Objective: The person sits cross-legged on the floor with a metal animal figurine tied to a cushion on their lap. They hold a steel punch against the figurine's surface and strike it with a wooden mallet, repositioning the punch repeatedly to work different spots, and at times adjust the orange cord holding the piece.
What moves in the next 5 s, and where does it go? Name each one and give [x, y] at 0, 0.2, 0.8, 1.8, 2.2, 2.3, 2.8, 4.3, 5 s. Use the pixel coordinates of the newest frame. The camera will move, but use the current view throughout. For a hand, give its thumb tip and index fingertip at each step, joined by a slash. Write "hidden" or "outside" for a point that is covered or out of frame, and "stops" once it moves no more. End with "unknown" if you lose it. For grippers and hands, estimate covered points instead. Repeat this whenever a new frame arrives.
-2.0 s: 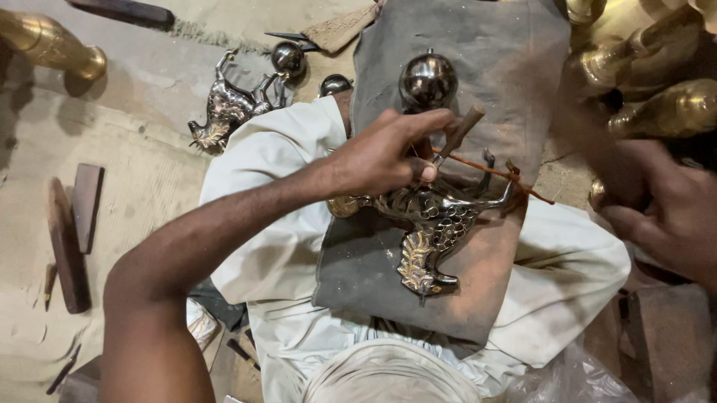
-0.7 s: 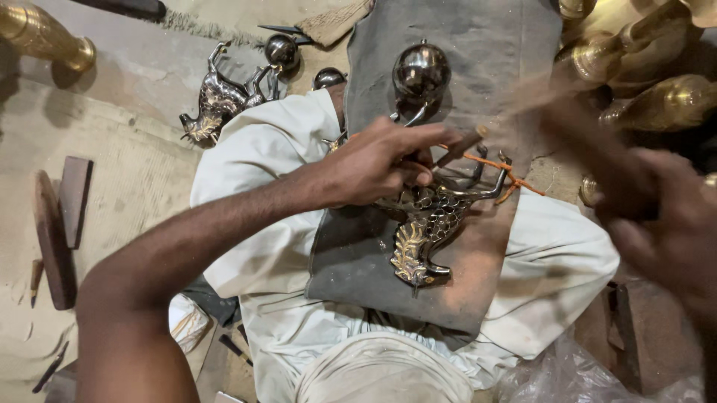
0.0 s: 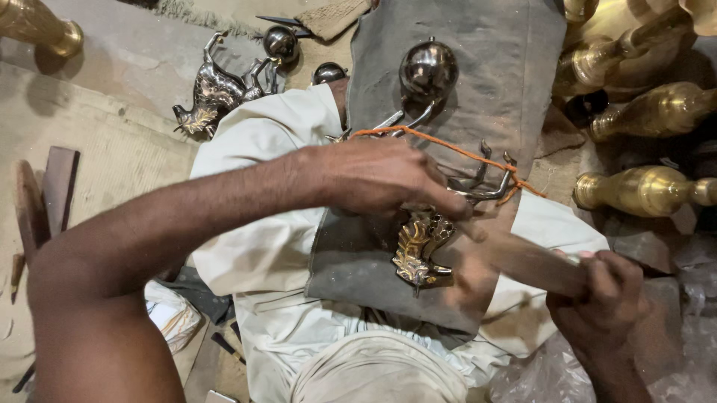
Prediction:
steel punch: [462, 225] [468, 205] [466, 161] [401, 154] [410, 157] [414, 137] [417, 140] [470, 192] [452, 257]
wooden mallet bar: [540, 266] [543, 248] [580, 155] [505, 67] [512, 130] [526, 108] [498, 97] [571, 247] [533, 305]
left hand: [413, 199]/[474, 221] [411, 193]/[479, 195] [428, 186]/[473, 150] [403, 186]/[398, 143] [413, 181]/[406, 133] [418, 178]/[417, 124] [410, 173]/[411, 125] [432, 200]/[480, 181] [421, 230]/[446, 238]
right hand: [556, 266]/[582, 264] [560, 255]/[591, 244] [596, 195]/[613, 171] [581, 133]/[571, 76] [599, 177]/[598, 119] [591, 180]/[600, 137] [592, 153]/[599, 80] [553, 282]/[609, 250] [521, 294]/[543, 293]

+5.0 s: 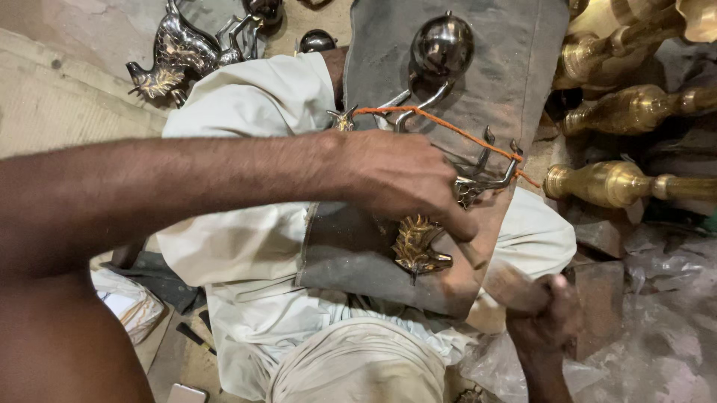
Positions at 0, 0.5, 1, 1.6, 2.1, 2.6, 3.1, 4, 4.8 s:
steel punch: [466, 249] [455, 138] [457, 137] [424, 158] [397, 175] [416, 140] [452, 143] [497, 212] hidden
wooden mallet bar: [519, 291] [614, 211] [616, 95] [507, 117] [503, 119] [528, 63] [559, 129] [587, 268] [534, 249]
left hand: [435, 220]/[459, 228] [431, 175]/[461, 118] [419, 167]/[463, 120] [397, 188]/[416, 133] [431, 171]/[417, 150] [424, 175]/[414, 131] [410, 182]/[451, 122] [444, 199]/[525, 207] [421, 190]/[507, 183]
right hand: [507, 280]/[530, 280] [569, 236]/[605, 232] [641, 176]/[622, 127] [625, 127]/[626, 76] [621, 136]/[632, 81] [622, 136]/[641, 87] [630, 196]/[647, 179] [530, 273]/[570, 279] [498, 261]/[544, 255]

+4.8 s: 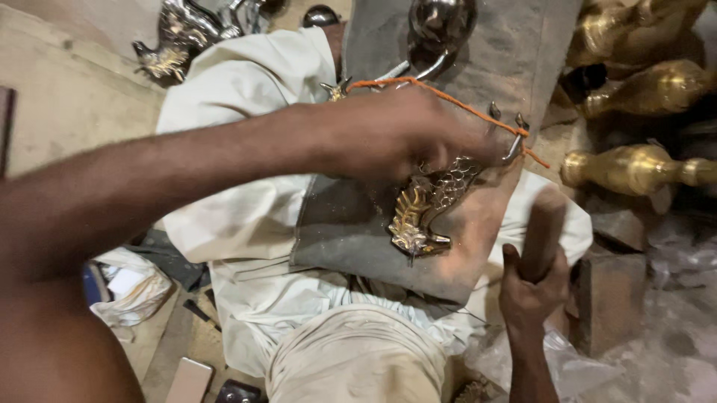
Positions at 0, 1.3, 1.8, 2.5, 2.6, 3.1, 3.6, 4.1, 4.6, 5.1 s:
steel punch: hidden [467, 172] [443, 154] [348, 148] [347, 147] [389, 130] [427, 152] [463, 173] [465, 192] [467, 154]
wooden mallet bar: [542, 235] [533, 211] [580, 168] [477, 115] [442, 74] [506, 59] [527, 156] [559, 240] [500, 221] [544, 212]
left hand: [412, 164]/[504, 155] [402, 174]/[461, 159] [372, 176]/[441, 139] [376, 154]/[350, 137] [376, 156]/[343, 129] [377, 156]/[386, 114] [386, 171]/[439, 123] [396, 186]/[472, 168] [420, 185]/[469, 179] [422, 173]/[476, 153]
right hand: [504, 248]/[552, 242] [516, 241]/[564, 221] [560, 225]/[609, 201] [618, 139]/[631, 78] [596, 151]/[596, 75] [619, 155]/[635, 91] [588, 209]/[614, 178] [499, 241]/[543, 233] [489, 259]/[530, 244] [497, 251]/[545, 230]

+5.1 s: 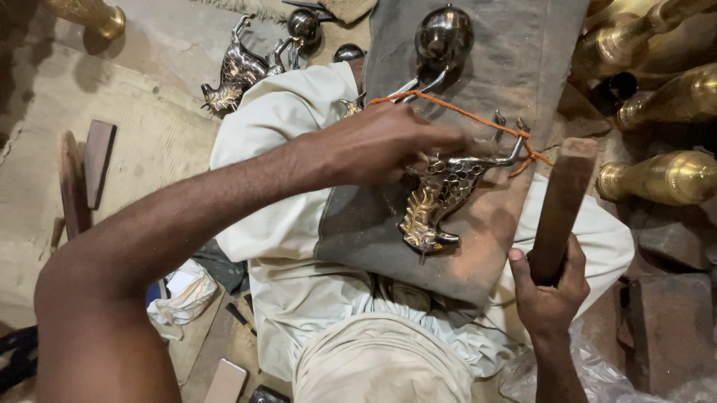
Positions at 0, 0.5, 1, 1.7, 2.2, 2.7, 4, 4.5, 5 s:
steel punch: [462, 148] [480, 154] [450, 146] [440, 142] [358, 105] [370, 170] [444, 140] [467, 154] [476, 156]
wooden mallet bar: [560, 213] [552, 217] [568, 192] [549, 190] [534, 150] [455, 145] [575, 130] [540, 202] [541, 211]
left hand: [424, 168]/[468, 146] [418, 172]/[470, 144] [399, 180]/[454, 137] [407, 169]/[448, 125] [379, 141]/[363, 96] [399, 160]/[373, 134] [412, 166]/[451, 119] [422, 171]/[476, 146] [437, 169]/[487, 155]
right hand: [514, 253]/[563, 231] [527, 245]/[569, 215] [537, 243]/[582, 206] [505, 240]/[529, 227] [491, 217]/[508, 189] [570, 162]/[570, 122] [577, 195]/[615, 148] [535, 245]/[561, 222] [523, 249]/[554, 235]

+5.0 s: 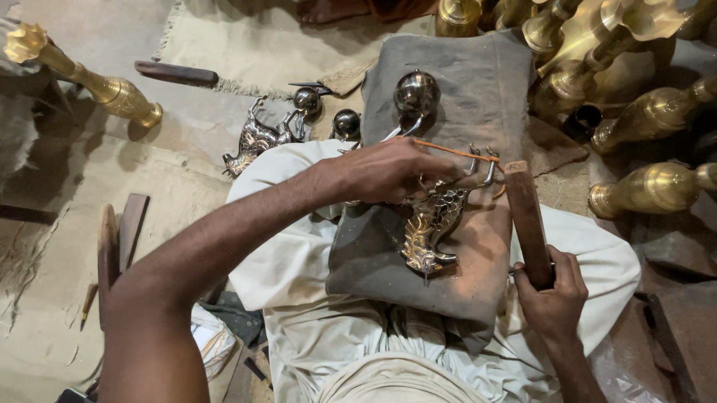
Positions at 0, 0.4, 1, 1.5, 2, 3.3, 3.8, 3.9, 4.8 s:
steel punch: [454, 178] [460, 194] [452, 159] [425, 161] [393, 152] [387, 152] [387, 150] [388, 151] [382, 153]
wooden mallet bar: [529, 226] [558, 254] [550, 164] [505, 156] [501, 123] [460, 109] [459, 110] [460, 109] [453, 109]
left hand: [424, 193]/[463, 176] [431, 208]/[466, 189] [423, 184]/[449, 147] [403, 191]/[434, 145] [398, 180]/[388, 136] [398, 173]/[381, 136] stops
right hand: [520, 264]/[545, 246] [530, 245]/[565, 235] [538, 217]/[564, 180] [566, 206]/[569, 158] [560, 167]/[564, 114] [530, 137]/[529, 78] [524, 136]/[526, 74] [527, 136]/[528, 75] [541, 133]/[529, 77]

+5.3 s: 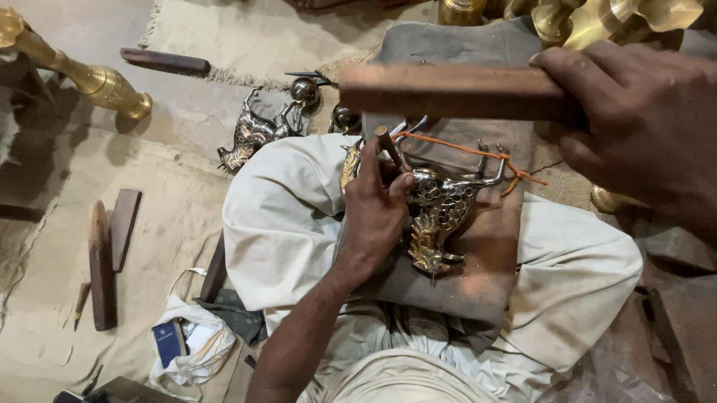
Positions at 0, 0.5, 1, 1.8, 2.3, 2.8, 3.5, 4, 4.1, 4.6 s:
steel punch: [390, 149] [398, 153] [418, 148] [460, 183] [471, 208] [468, 206] [479, 188] [471, 215] [473, 211] [430, 164]
wooden mallet bar: [462, 93] [462, 73] [515, 87] [562, 190] [526, 236] [521, 228] [570, 241] [537, 247] [540, 245] [539, 187]
left hand: [407, 175]/[386, 137] [405, 175]/[390, 136] [401, 186]/[414, 138] [409, 213]/[457, 172] [436, 203]/[482, 199] [423, 204]/[477, 198] [439, 201]/[490, 184] [430, 202]/[484, 208] [421, 202]/[475, 201] [411, 185]/[434, 147]
right hand: [545, 127]/[543, 61] [536, 131]/[542, 72] [576, 153]/[582, 111] [561, 221]/[589, 194] [539, 244]/[568, 228] [531, 242]/[558, 230] [532, 260]/[577, 255] [545, 264]/[567, 259] [547, 258]/[566, 258] [582, 235]/[583, 185]

